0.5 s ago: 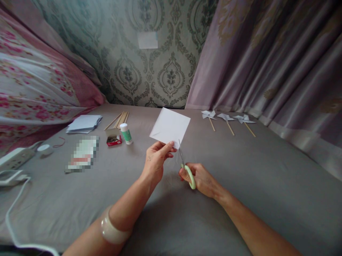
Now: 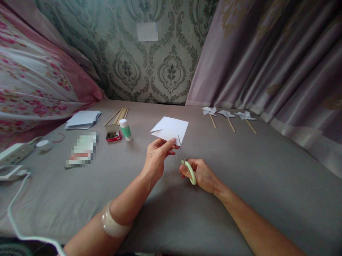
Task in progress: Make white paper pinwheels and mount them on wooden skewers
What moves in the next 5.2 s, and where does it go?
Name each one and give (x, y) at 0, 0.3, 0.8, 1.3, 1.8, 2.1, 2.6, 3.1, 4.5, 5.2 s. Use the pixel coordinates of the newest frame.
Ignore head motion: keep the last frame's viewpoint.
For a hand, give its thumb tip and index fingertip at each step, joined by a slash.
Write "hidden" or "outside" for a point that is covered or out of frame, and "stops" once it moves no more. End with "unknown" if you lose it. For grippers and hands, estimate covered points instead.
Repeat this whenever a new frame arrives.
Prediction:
white paper square: (170, 131) (171, 128) (171, 127) (171, 125) (170, 128) (173, 128) (174, 128) (176, 126) (175, 127) (180, 132)
scissors with pale green handles: (184, 161) (184, 161) (185, 160) (184, 159) (184, 158) (185, 158) (186, 157) (186, 156) (186, 156) (216, 138)
right hand: (177, 167)/(185, 176) (177, 168)/(186, 176) (176, 168)/(187, 176) (175, 168)/(186, 175) (176, 168)/(185, 175) (176, 167)/(186, 174) (177, 166)/(185, 172) (176, 166)/(186, 172) (178, 164)/(188, 173) (203, 140)/(203, 147)

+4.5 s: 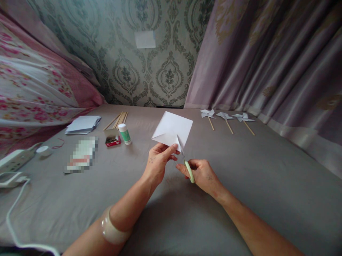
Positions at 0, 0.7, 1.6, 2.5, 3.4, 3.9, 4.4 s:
white paper square: (173, 131) (178, 135) (190, 142) (173, 128) (170, 129) stops
scissors with pale green handles: (184, 159) (213, 140) (217, 141) (196, 151) (182, 165) stops
right hand: (176, 167)/(186, 176) (200, 143)/(201, 150) (203, 145)/(210, 153) (188, 154)/(192, 164) (174, 173)/(186, 179) stops

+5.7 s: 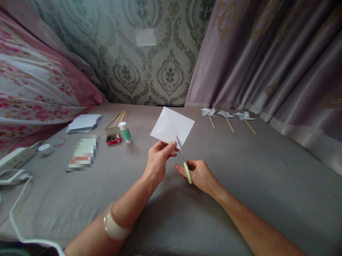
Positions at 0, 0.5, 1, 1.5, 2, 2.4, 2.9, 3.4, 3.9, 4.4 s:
white paper square: (173, 127) (176, 129) (175, 129) (177, 130) (178, 130) (178, 131) (178, 130) (177, 130) (176, 130) (174, 131)
scissors with pale green handles: (184, 161) (185, 159) (185, 159) (186, 159) (185, 159) (185, 159) (185, 160) (185, 159) (185, 159) (211, 140)
left hand: (178, 142)/(174, 145) (182, 144)/(177, 148) (181, 145)/(178, 148) (181, 145)/(178, 147) (181, 145)/(178, 148) (181, 145)/(178, 148) (181, 145)/(178, 148) (181, 145)/(178, 148) (180, 144)/(177, 146) (169, 143)/(167, 145)
right hand: (175, 169)/(185, 175) (175, 168)/(184, 173) (176, 166)/(186, 173) (176, 165)/(186, 173) (177, 165)/(186, 174) (176, 166)/(186, 174) (177, 165)/(186, 175) (177, 165)/(186, 175) (177, 166)/(186, 175) (200, 142)/(201, 152)

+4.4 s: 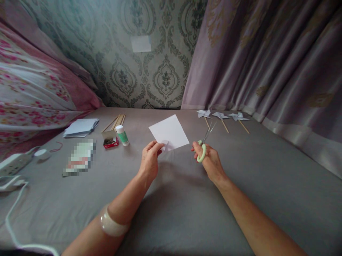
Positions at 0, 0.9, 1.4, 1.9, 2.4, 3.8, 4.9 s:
white paper square: (169, 133) (180, 143) (183, 140) (183, 140) (182, 140) (163, 129) (166, 129)
scissors with pale green handles: (204, 141) (200, 146) (202, 146) (199, 149) (199, 149) (177, 165) (179, 162)
left hand: (164, 145)/(163, 146) (170, 143)/(171, 142) (182, 153)/(178, 156) (181, 155)/(178, 157) (182, 155)/(179, 157) (169, 143)/(166, 147) (172, 144)/(169, 148)
right hand: (194, 143)/(196, 152) (189, 150)/(194, 157) (189, 149)/(193, 156) (187, 152)/(192, 158) (187, 153)/(191, 157) (170, 169)/(179, 179) (170, 168)/(180, 177)

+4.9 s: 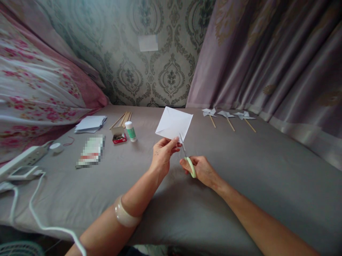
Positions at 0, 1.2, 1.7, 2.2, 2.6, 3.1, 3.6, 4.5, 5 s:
white paper square: (174, 124) (178, 127) (179, 127) (179, 128) (179, 127) (178, 127) (173, 127) (186, 147) (185, 150)
scissors with pale green handles: (186, 156) (188, 153) (190, 152) (190, 152) (190, 152) (189, 153) (197, 172) (239, 160) (236, 157)
left hand: (180, 138)/(177, 143) (185, 141)/(181, 146) (186, 141)/(181, 147) (185, 141)/(181, 146) (181, 139)/(179, 142) (180, 139)/(178, 142) (174, 136)/(171, 141) (182, 149)/(182, 148) (166, 138)/(162, 137)
right hand: (178, 161)/(187, 171) (179, 160)/(187, 167) (180, 159)/(189, 167) (181, 159)/(190, 169) (181, 160)/(189, 169) (182, 159)/(188, 170) (192, 183)/(205, 187) (242, 167)/(242, 166) (238, 162)/(238, 162)

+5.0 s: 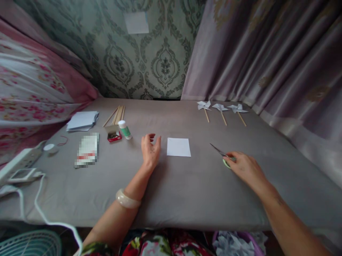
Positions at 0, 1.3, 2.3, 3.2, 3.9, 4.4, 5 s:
green and white glue stick: (125, 129) (155, 131) (182, 125) (193, 127) (198, 125) (195, 130) (188, 133)
left hand: (160, 137)/(156, 136) (161, 132)/(158, 130) (171, 136)/(171, 135) (179, 153)/(179, 155) (180, 151)/(182, 152) (182, 150)/(183, 148) (180, 151)/(182, 148)
right hand: (225, 157)/(225, 157) (174, 141)/(173, 140) (182, 127)/(184, 125) (191, 127)/(195, 124) (195, 125)/(199, 122) (191, 130)/(195, 125) (184, 135)/(186, 130)

